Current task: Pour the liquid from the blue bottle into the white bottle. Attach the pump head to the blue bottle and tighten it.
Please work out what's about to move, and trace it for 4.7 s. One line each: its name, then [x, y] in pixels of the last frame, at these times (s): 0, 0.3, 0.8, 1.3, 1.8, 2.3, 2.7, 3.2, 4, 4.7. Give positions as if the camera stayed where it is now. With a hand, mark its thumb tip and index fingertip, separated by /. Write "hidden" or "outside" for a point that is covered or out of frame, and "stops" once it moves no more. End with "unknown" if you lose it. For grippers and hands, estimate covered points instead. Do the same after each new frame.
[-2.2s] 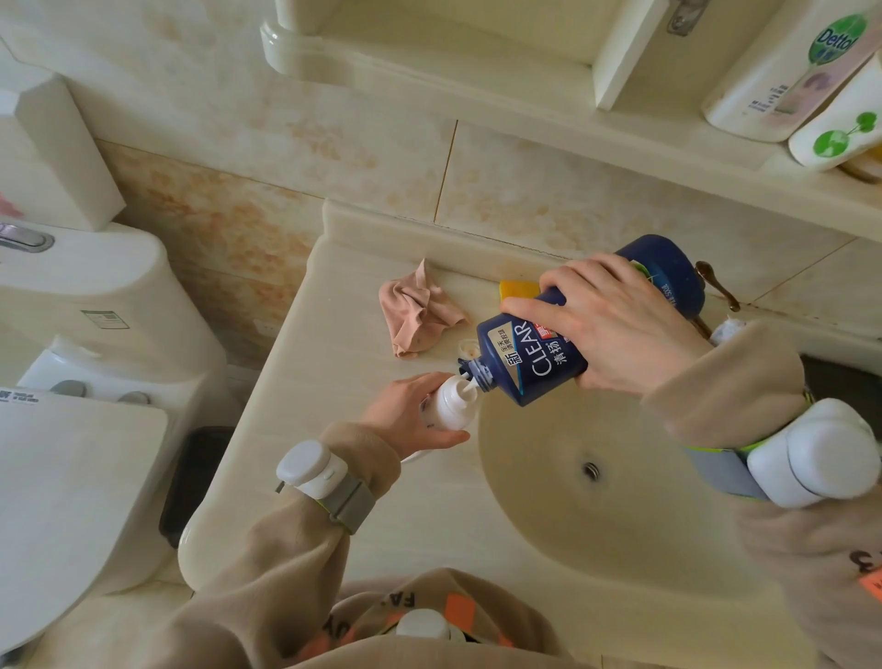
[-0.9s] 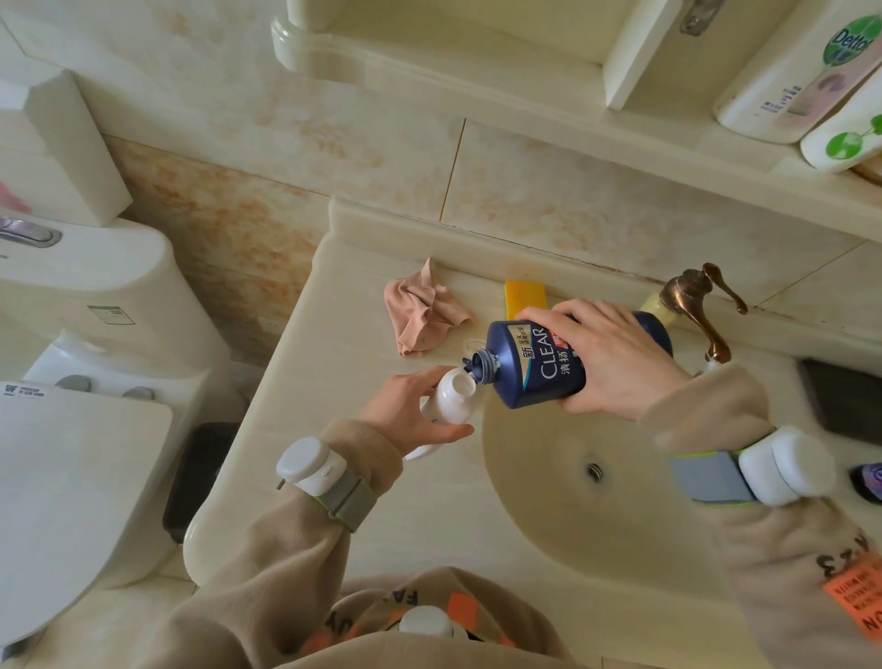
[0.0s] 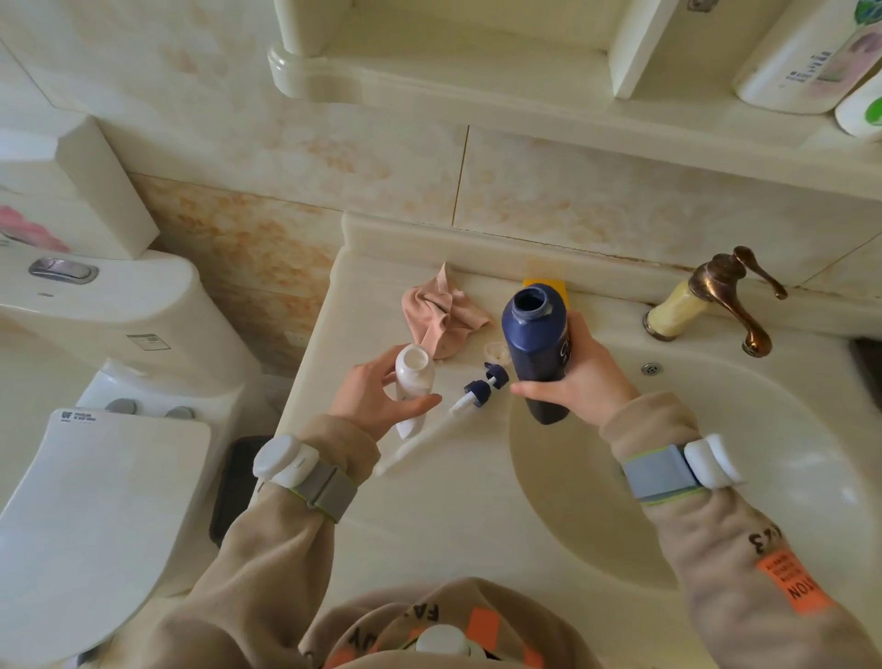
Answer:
dark blue shampoo bottle: [539, 352] [495, 330] [478, 343] [485, 347] [506, 352] [498, 414] [463, 441] [439, 450] [463, 465] [462, 472]
white shampoo bottle: [412, 386] [393, 375] [386, 373] stops
blue pump head with tube: [475, 395] [475, 395] [475, 395] [475, 395] [475, 395] [475, 395] [475, 395] [491, 380] [645, 335] [678, 291]
left hand: [448, 398]/[431, 359] [420, 382]/[403, 345] [409, 384]/[396, 347] [419, 394]/[383, 343] [414, 344]/[372, 268] [524, 448]/[508, 361] [497, 453]/[476, 381] [469, 452]/[447, 387] [496, 465]/[479, 400] [496, 466]/[481, 406]
right hand: [509, 387]/[537, 317] [465, 360]/[497, 301] [449, 374]/[480, 316] [455, 379]/[484, 317] [474, 390]/[503, 321] [471, 442]/[490, 382] [490, 416]/[496, 400] [466, 368]/[476, 382] [596, 321]/[596, 340] [608, 260]/[603, 279]

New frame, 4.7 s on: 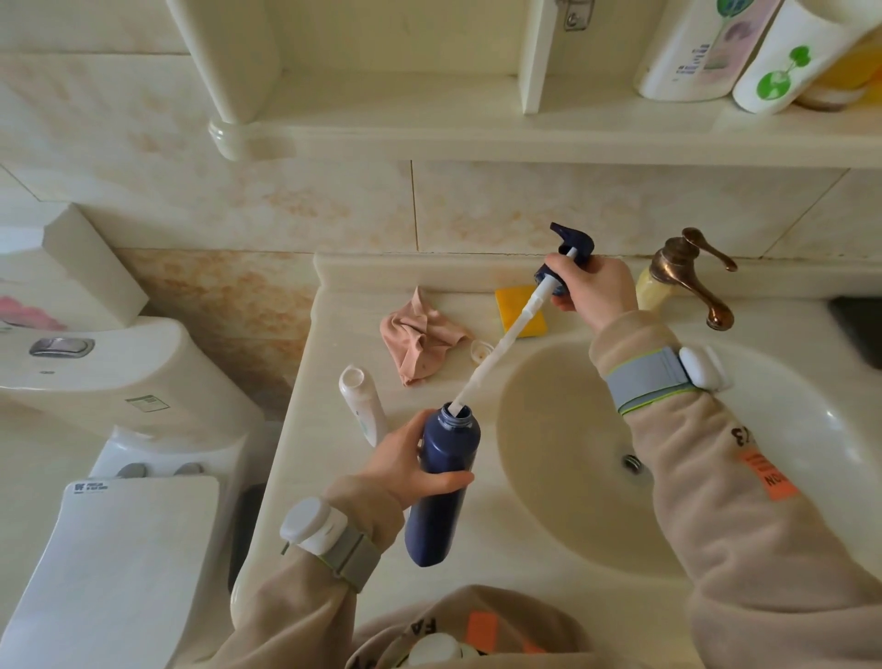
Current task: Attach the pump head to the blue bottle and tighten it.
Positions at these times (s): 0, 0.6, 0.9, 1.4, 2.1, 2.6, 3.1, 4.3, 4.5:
dark blue shampoo bottle: [442, 483] [447, 475] [447, 471] [455, 468] [457, 463] [460, 467] [462, 474] [470, 464] [473, 460]
blue pump head with tube: [555, 277] [471, 342] [461, 370] [463, 380] [473, 375] [475, 380] [484, 389] [491, 377] [499, 373]
left hand: [474, 472]/[454, 416] [480, 460]/[460, 404] [480, 454]/[459, 395] [491, 466]/[469, 402] [489, 462]/[469, 398] [493, 468]/[473, 401] [496, 476]/[478, 410] [508, 471]/[475, 401] [515, 470]/[488, 398]
right hand: [549, 260]/[546, 278] [458, 353]/[468, 326] [461, 386]/[464, 346] [451, 410]/[452, 371] [450, 424]/[468, 386] [444, 427]/[460, 381] [463, 424]/[465, 385] [474, 419]/[478, 380] [468, 421]/[479, 370]

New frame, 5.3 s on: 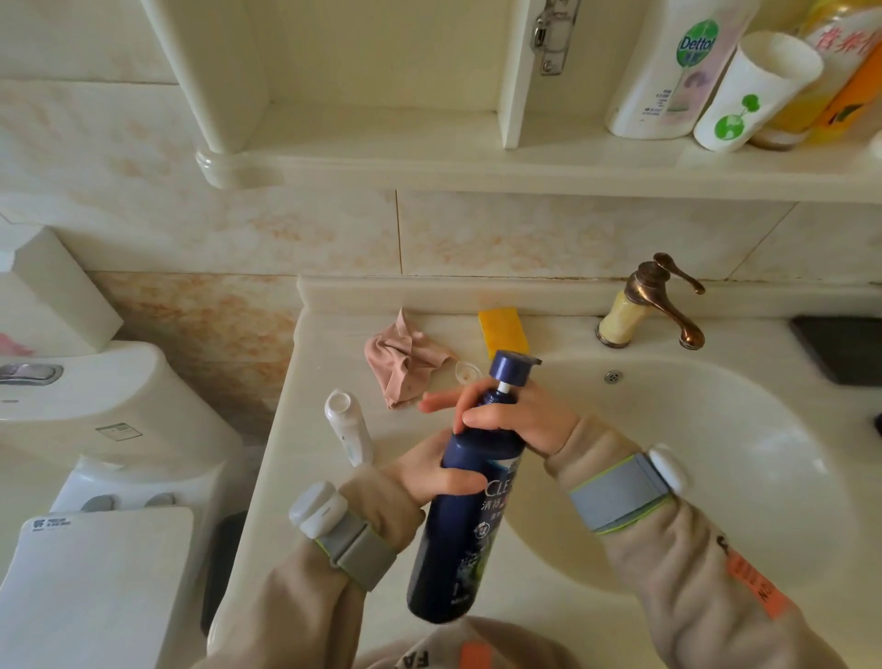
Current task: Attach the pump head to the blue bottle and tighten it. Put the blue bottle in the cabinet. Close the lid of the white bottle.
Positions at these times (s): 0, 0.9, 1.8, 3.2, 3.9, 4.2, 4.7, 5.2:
dark blue shampoo bottle: [466, 517] [465, 438] [361, 74] [267, 34] stops
white shampoo bottle: [349, 428] [349, 428] [349, 428] [349, 428] [349, 428] [349, 428] [384, 414] [408, 406]
blue pump head with tube: [506, 383] [469, 318] outside outside outside outside hidden hidden
left hand: [494, 487]/[501, 440] [499, 405]/[477, 358] [395, 61]/[352, 5] [309, 142]/[288, 107] [367, 408]/[338, 354] [378, 424]/[354, 384] [408, 409]/[389, 379] [435, 406]/[414, 374]
right hand: [455, 418]/[449, 423] [467, 355]/[468, 332] [336, 152]/[369, 69] [297, 109]/[319, 78] [428, 310]/[426, 310] [463, 359]/[465, 358] [464, 390]/[483, 367] [456, 398]/[462, 377]

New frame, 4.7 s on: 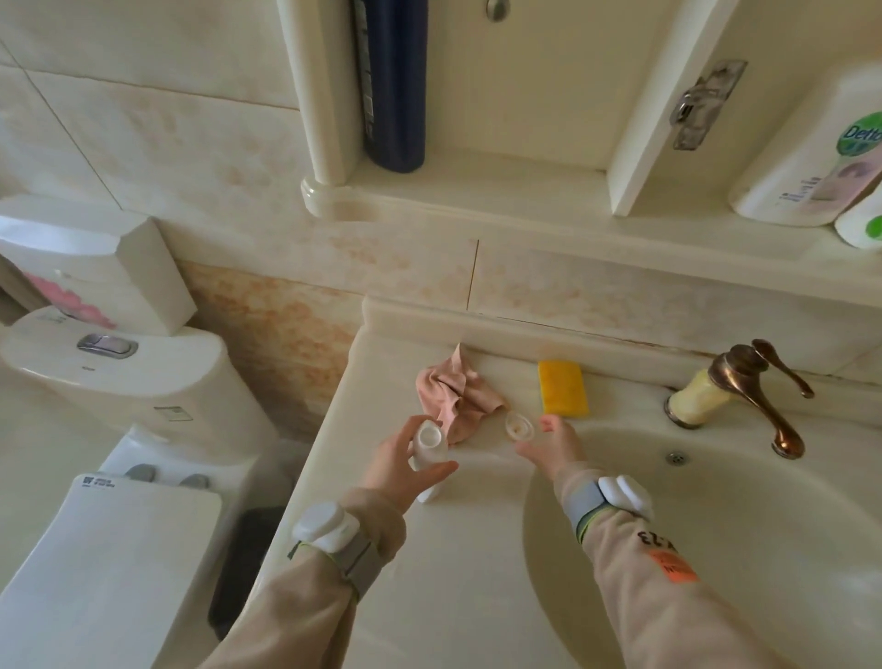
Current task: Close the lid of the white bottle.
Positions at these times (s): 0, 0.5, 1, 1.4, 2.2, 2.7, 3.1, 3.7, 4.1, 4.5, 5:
white shampoo bottle: [429, 458] [455, 453] [456, 458] [474, 488] [480, 514] stops
gold-topped translucent bottle cap: [520, 428] [514, 433] [520, 448] [526, 461] [490, 502] [492, 494] [500, 496] stops
left hand: [458, 464]/[442, 427] [486, 465]/[468, 425] [487, 476]/[469, 429] [505, 515]/[489, 463] [522, 534]/[499, 489] [536, 533]/[499, 470] [534, 528]/[495, 468] [524, 524]/[504, 472] [527, 529]/[501, 474] [527, 533]/[502, 479] [534, 533]/[504, 475]
right hand: [514, 446]/[536, 423] [503, 451]/[512, 429] [507, 465]/[509, 438] [514, 480]/[504, 446] [490, 509]/[475, 468] [496, 509]/[496, 475] [488, 516]/[476, 469] [492, 508]/[489, 469] [482, 526]/[470, 462] [480, 510]/[501, 478] [493, 525]/[471, 464]

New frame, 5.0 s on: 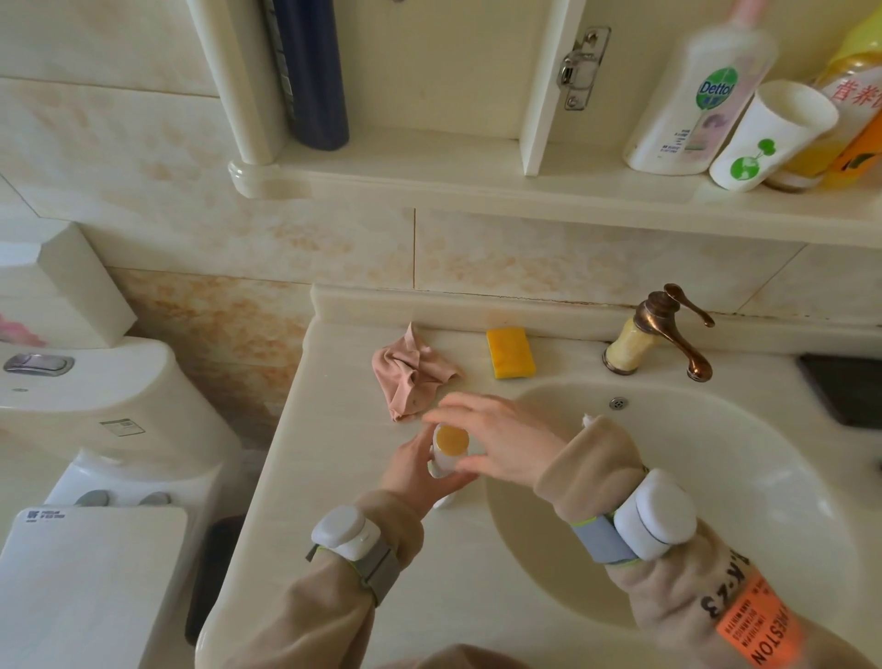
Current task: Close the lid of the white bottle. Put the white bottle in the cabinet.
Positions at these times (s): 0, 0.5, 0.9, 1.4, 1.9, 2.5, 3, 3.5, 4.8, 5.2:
white shampoo bottle: [444, 468] [445, 469] [445, 470] [445, 470] [445, 469] [445, 468] [446, 468] [446, 469] [443, 457] [456, 374]
gold-topped translucent bottle cap: [452, 440] [451, 437] [453, 441] [453, 441] [452, 439] [450, 440] [454, 442] [452, 443] [450, 422] [459, 316]
left hand: [487, 470]/[458, 427] [479, 471]/[457, 429] [479, 471]/[460, 429] [478, 472]/[458, 430] [476, 472]/[460, 440] [478, 474]/[458, 428] [477, 473]/[458, 434] [475, 475]/[457, 439] [473, 461]/[460, 424] [493, 369]/[468, 340]
right hand: [448, 466]/[423, 417] [424, 443]/[470, 427] [460, 458]/[435, 425] [460, 463]/[428, 422] [435, 453]/[471, 429] [469, 459]/[425, 410] [452, 463]/[425, 424] [445, 462]/[470, 426] [474, 482]/[463, 412] [443, 409]/[448, 362]

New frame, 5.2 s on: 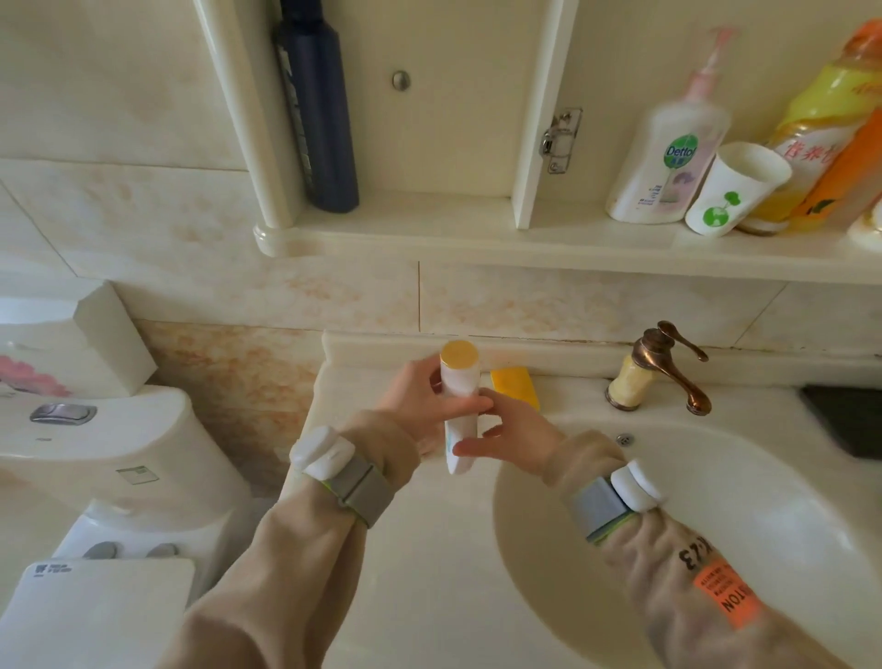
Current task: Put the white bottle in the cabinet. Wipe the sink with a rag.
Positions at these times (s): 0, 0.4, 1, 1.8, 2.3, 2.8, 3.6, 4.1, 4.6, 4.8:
white shampoo bottle: [460, 411] [457, 309] [432, 188] [419, 148] [429, 140] [432, 133] [431, 201] stops
gold-topped translucent bottle cap: [460, 356] [462, 218] [428, 52] [412, 22] [424, 22] [428, 21] [428, 21] hidden hidden hidden
pink rag: [418, 412] [418, 412] [418, 412] [418, 412] [418, 412] [418, 412] [418, 412] [412, 410] [404, 428] [388, 483]
left hand: [495, 405]/[471, 378] [494, 286]/[480, 258] [444, 180]/[431, 138] [422, 129]/[410, 100] [424, 145]/[405, 113] [430, 154]/[402, 131] [411, 299]/[421, 296] [395, 408]/[403, 392] [366, 450]/[393, 437] [348, 496]/[377, 486]
right hand: [449, 445]/[453, 400] [438, 336]/[445, 300] [422, 202]/[423, 171] [401, 153]/[408, 132] [412, 156]/[422, 125] [419, 164]/[438, 119] [438, 283]/[441, 278] [411, 422]/[411, 383] [394, 442]/[384, 417] [378, 501]/[368, 480]

